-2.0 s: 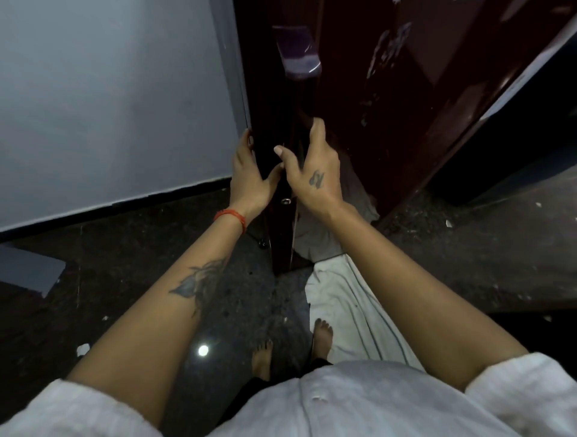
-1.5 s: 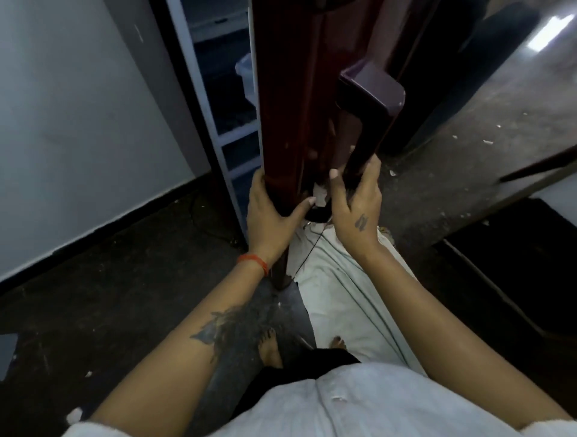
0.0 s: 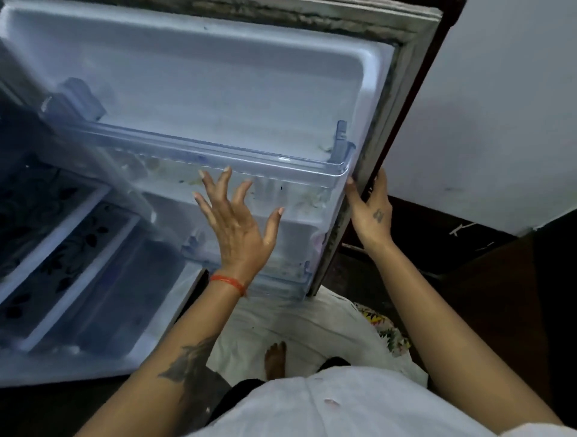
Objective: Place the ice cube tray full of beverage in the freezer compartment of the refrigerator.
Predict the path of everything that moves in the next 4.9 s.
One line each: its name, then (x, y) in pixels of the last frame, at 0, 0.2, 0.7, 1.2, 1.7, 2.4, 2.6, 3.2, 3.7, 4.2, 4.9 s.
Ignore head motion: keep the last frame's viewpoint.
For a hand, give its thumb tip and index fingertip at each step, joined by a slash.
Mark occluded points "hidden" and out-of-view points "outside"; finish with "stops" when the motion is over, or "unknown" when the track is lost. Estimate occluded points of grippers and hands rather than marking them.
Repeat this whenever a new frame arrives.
maroon refrigerator door: (230, 171) (226, 162) (211, 148) (208, 150) (251, 139) stops
white ice cube tray with orange beverage: hidden hidden hidden hidden hidden outside outside outside outside outside (570, 387)
left hand: (279, 203)/(250, 174) (282, 167)/(252, 134) (290, 126)/(271, 76) (294, 128)/(275, 74) (345, 280)/(349, 265) outside outside outside outside outside (464, 363)/(466, 342)
right hand: (348, 176)/(380, 163) (356, 157)/(372, 155) (321, 120)/(339, 105) (321, 128)/(332, 107) (369, 286)/(375, 274) outside outside unknown

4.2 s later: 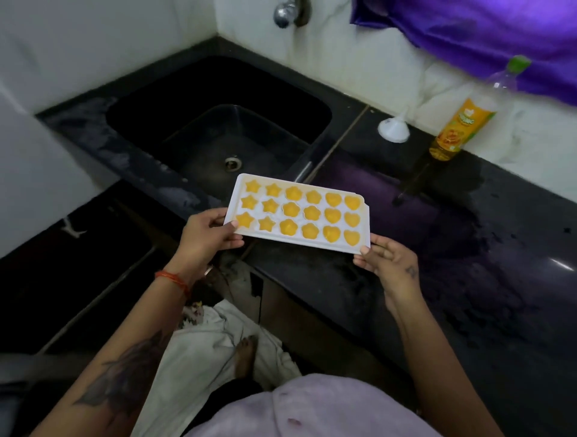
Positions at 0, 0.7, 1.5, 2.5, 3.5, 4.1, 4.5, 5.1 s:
white ice cube tray with orange beverage: (299, 213) (13, 375) outside hidden hidden hidden hidden hidden
left hand: (237, 223)/(236, 213) outside unknown
right hand: (360, 246)/(366, 234) (139, 328)/(138, 303) outside unknown

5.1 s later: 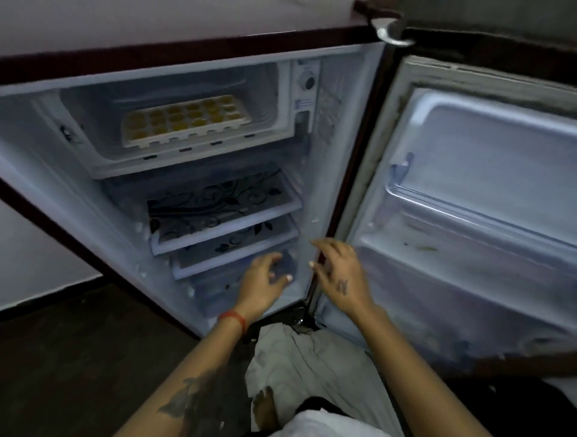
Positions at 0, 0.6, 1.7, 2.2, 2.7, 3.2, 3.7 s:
maroon refrigerator door: (460, 239) (460, 239) (403, 277) (335, 265) (280, 222) (279, 202) (275, 188)
left hand: (290, 275)/(280, 255) (572, 305)/outside outside/(469, 422) outside outside (76, 334)/(40, 305) (86, 293)/(50, 265)
right hand: (313, 264)/(314, 242) outside unknown

